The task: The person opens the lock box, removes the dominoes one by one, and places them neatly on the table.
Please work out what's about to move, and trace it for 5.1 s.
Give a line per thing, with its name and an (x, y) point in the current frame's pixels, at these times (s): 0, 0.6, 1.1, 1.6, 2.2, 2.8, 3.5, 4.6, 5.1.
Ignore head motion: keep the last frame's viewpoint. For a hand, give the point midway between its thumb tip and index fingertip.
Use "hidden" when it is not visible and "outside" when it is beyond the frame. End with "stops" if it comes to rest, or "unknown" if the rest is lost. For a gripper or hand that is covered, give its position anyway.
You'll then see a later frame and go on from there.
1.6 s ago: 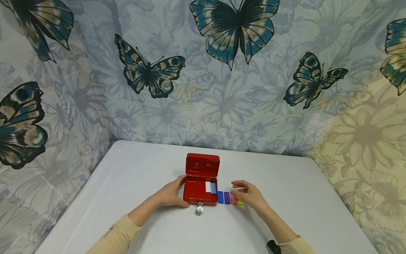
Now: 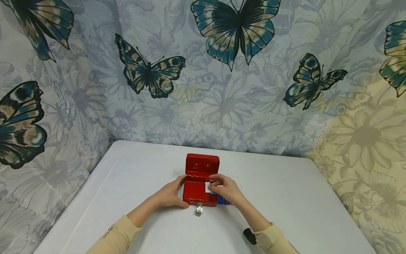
white domino: (207, 187) (207, 187) hidden hidden hidden (203, 188) (201, 189) (193, 191) (191, 191)
right hand: (214, 183) (210, 186) (208, 188) (207, 190) (204, 192) (207, 189) (206, 191) (200, 191) (197, 192)

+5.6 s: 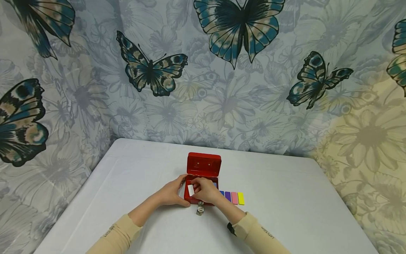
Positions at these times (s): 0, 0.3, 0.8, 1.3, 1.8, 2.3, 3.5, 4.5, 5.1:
white domino: (191, 190) (191, 190) (191, 190) (193, 189) (196, 188) (200, 188) (221, 188) (240, 192) (246, 195)
right hand: (197, 191) (197, 191) (197, 192) (198, 191) (201, 190) (205, 190) (226, 189) (245, 194) (252, 197)

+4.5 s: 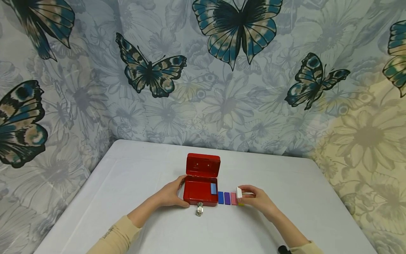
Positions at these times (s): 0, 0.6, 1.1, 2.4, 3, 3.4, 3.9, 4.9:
white domino: (239, 193) (245, 195) (247, 198) stops
right hand: (244, 195) (251, 197) (252, 200) (252, 201) (252, 201) (252, 200) (253, 197) (241, 189)

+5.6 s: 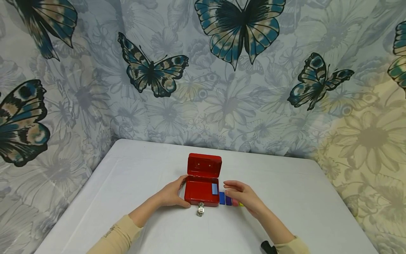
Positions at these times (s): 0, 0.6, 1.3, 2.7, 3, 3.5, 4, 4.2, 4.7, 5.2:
light blue domino: (214, 189) (214, 189) (214, 189) hidden hidden (207, 188) (203, 189) (201, 190) (197, 190) (194, 191)
right hand: (230, 187) (224, 186) (215, 188) (208, 190) (205, 190) (211, 190) (208, 192) (207, 192) (204, 192) (200, 192)

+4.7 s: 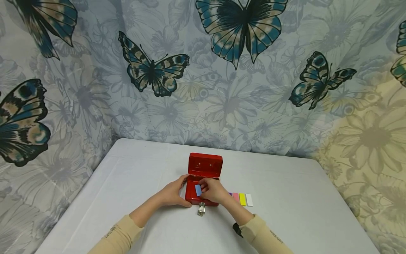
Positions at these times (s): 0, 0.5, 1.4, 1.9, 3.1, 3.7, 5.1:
light blue domino: (198, 190) (195, 191) (191, 190) (191, 190) (196, 190) (201, 188) (222, 188)
right hand: (205, 191) (201, 192) (196, 192) (196, 192) (201, 191) (206, 190) (227, 189)

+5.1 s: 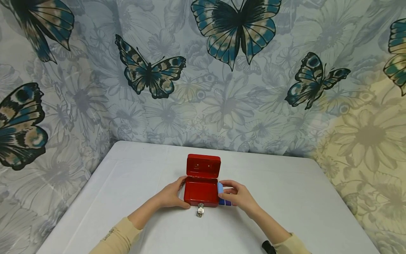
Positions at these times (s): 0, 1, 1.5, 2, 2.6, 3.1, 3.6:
light blue domino: (220, 188) (240, 192) (252, 194) (255, 198) stops
right hand: (225, 189) (245, 193) (258, 195) (261, 199) stops

